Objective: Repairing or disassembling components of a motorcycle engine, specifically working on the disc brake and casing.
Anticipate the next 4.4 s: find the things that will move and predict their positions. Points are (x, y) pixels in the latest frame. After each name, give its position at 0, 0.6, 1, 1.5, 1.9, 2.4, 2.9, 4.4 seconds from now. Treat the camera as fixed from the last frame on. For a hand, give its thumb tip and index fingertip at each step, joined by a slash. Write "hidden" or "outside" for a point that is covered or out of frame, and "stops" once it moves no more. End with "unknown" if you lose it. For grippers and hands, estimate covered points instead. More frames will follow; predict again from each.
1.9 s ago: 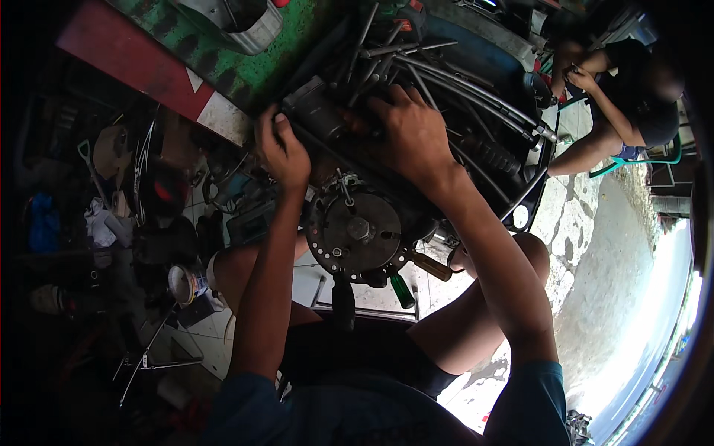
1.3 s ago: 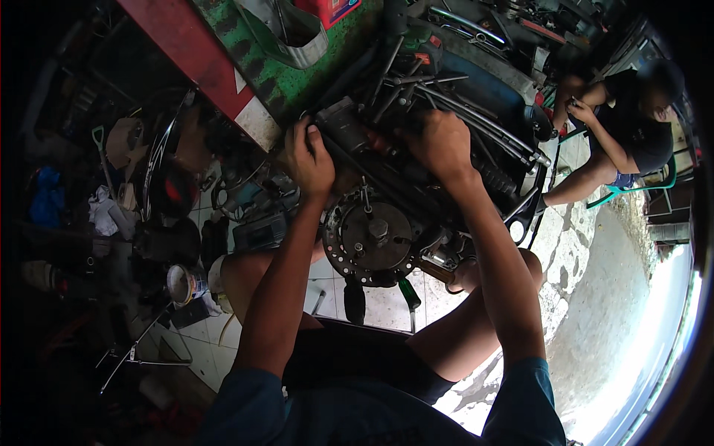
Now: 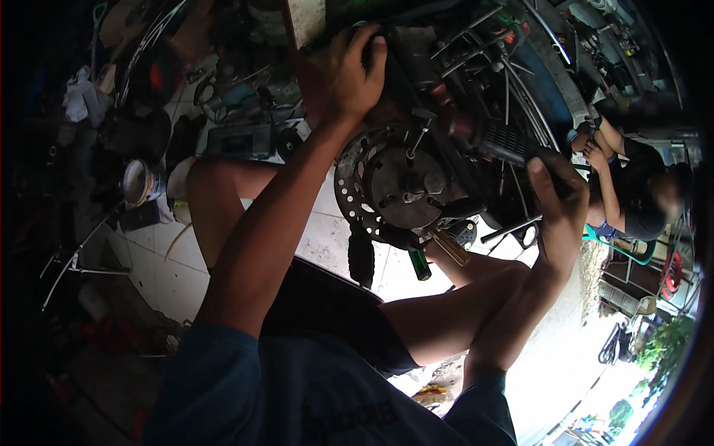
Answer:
screwdriver with thick black grip: (502, 142) (375, 213) (355, 192) (356, 187) (353, 189) (351, 186) (350, 188) (362, 189)
right hand: (531, 158)/(526, 152) (388, 235)/(396, 206) (375, 199)/(385, 181) (367, 190)/(386, 167) (367, 188)/(386, 171) (368, 183)/(388, 164) (362, 177)/(382, 160) (518, 176)/(521, 172)

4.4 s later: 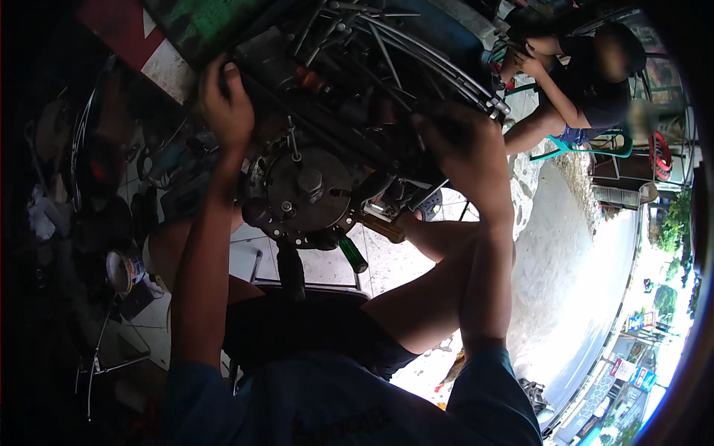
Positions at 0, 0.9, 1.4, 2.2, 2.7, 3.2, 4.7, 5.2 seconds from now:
tool with ribbed reddish-brown handle: (311, 81) (311, 81) (339, 72) (410, 108) (415, 104) (435, 84) (429, 98) (429, 98)
long flat dark metal strip: hidden hidden hidden hidden hidden hidden (424, 104) (387, 68)
right hand: (424, 122)/(428, 116) (319, 88)/(326, 75) (351, 83)/(364, 66) (439, 121)/(433, 90) (444, 111)/(443, 85) (466, 77)/(469, 64) (492, 115)/(502, 104) (402, 96)/(408, 88)

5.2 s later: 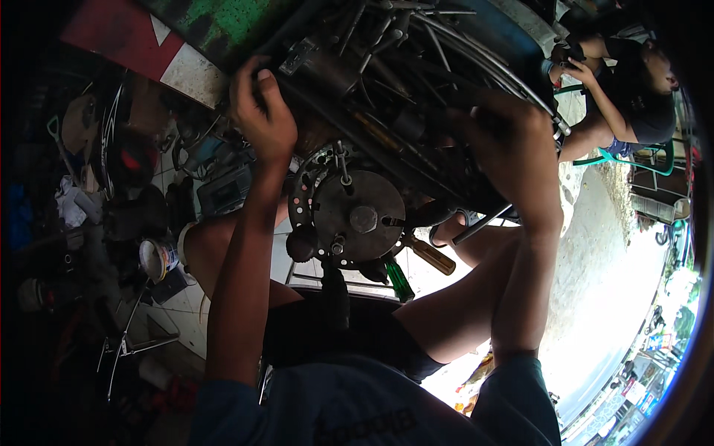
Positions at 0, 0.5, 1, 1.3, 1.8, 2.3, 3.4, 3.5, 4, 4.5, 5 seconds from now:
long flat dark metal strip: (446, 78) (464, 83) stops
slim black-handled screwdriver: hidden hidden hidden hidden (492, 240) (434, 245) (375, 272) stops
left hand: (266, 72)/(265, 56) (263, 73)/(264, 57) (263, 73)/(264, 59) (267, 68)/(266, 54) (261, 62)/(255, 48) (262, 64)/(255, 49) (264, 67)/(262, 54) (263, 69)/(264, 54) (267, 67)/(265, 54) (279, 61)/(266, 58) (308, 41)/(287, 34)
right hand: (464, 115)/(470, 104) (398, 127)/(397, 128) (412, 126)/(417, 105) (460, 142)/(468, 113) (535, 244)/(537, 204) (433, 250)/(437, 229) (408, 149)/(427, 145) (412, 144)/(427, 142) (403, 144)/(429, 148) (408, 136)/(410, 137) (394, 138)/(406, 136)

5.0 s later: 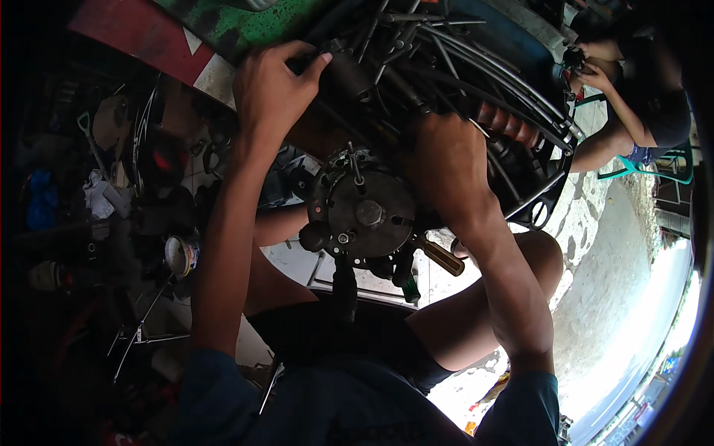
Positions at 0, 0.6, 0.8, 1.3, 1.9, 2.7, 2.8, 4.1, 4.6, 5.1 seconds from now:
dark cylindrical starter motor: (347, 74) (347, 67) (346, 69) (348, 66) (346, 67) (343, 74) (345, 74) (346, 76) (346, 83) (384, 94)
long yellow-handled screwdriver: (386, 129) (386, 129) (408, 150) (422, 157) (478, 169) (501, 145) (503, 147) (421, 115) (458, 128) (562, 189)
left hand: (329, 54)/(310, 47) (326, 43)/(304, 41) (325, 43)/(304, 37) (325, 45)/(307, 40) (324, 43)/(307, 40) (314, 76)/(309, 65) (314, 76)/(309, 65) (319, 74)/(311, 64) (328, 75)/(318, 57) (357, 68)/(350, 61)
right hand: (411, 145)/(422, 143) (435, 150)/(431, 148) (456, 161)/(458, 158) (446, 172)/(458, 152) (483, 171)/(486, 158) (530, 177)/(522, 157) (532, 177)/(522, 159) (466, 150)/(466, 129) (476, 145)/(482, 131) (547, 187)/(542, 171)

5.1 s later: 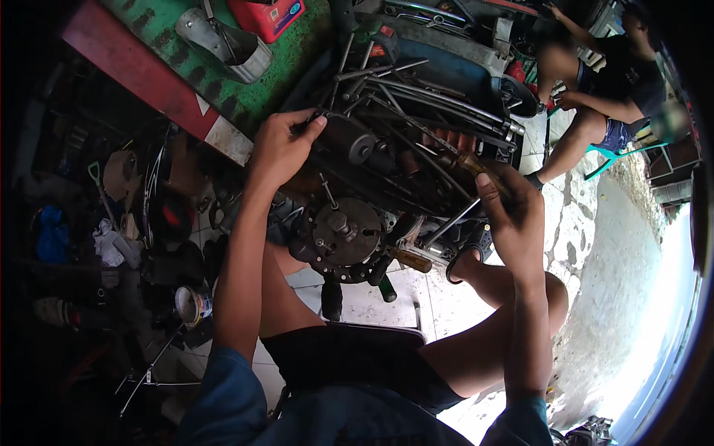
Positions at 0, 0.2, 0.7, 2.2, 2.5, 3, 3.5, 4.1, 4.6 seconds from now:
dark cylindrical starter motor: (347, 138) (365, 153) (363, 165) (364, 164) stops
long yellow-handled screwdriver: (470, 164) (480, 180) (436, 208) (431, 209) (430, 207) (432, 206) (434, 203) stops
left hand: (324, 121)/(320, 116) (344, 133)/(341, 125) (338, 150)/(327, 140) (341, 149)/(329, 138) (336, 149)/(326, 140) (337, 148)/(325, 141) (337, 148)/(326, 141) (344, 148)/(333, 138) (342, 147)/(329, 143)
right hand: (482, 177)/(480, 167) (491, 193)/(488, 192) (445, 224)/(452, 211) (440, 225)/(446, 213) (439, 223)/(445, 211) (440, 222)/(445, 215) (451, 208)/(447, 222) (450, 216)/(448, 217) (450, 214)/(446, 221)

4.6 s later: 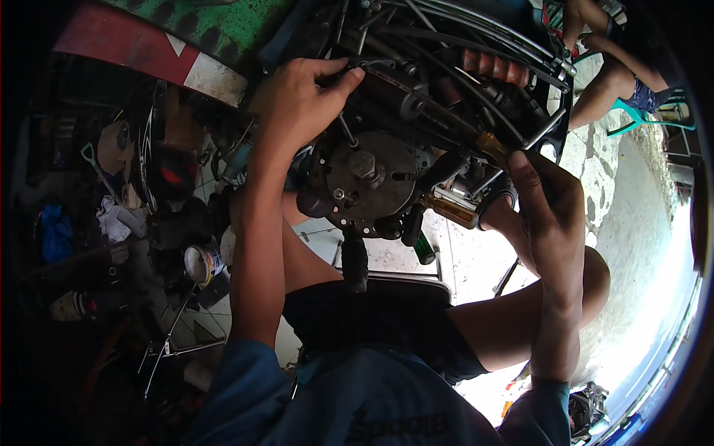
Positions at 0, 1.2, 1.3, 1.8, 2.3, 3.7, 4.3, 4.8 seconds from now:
dark cylindrical starter motor: (394, 93) (394, 93) (395, 92) (398, 96) (398, 100) (400, 102) (405, 94) (407, 88)
long yellow-handled screwdriver: (490, 145) (493, 136) (493, 137) (498, 146) (508, 166) (515, 160) (592, 162) (413, 227)
left hand: (360, 71)/(342, 68) (361, 71)/(348, 62) (363, 70)/(349, 61) (362, 76)/(345, 65) (364, 90)/(353, 73) (361, 99)/(349, 82) (371, 91)/(360, 63) (378, 85)/(366, 55)
right hand: (509, 160)/(496, 166) (501, 164)/(513, 139) (502, 164)/(513, 137) (498, 174)/(502, 142) (512, 188)/(513, 142) (524, 187)/(523, 141) (667, 140)/(618, 95) (421, 215)/(436, 201)

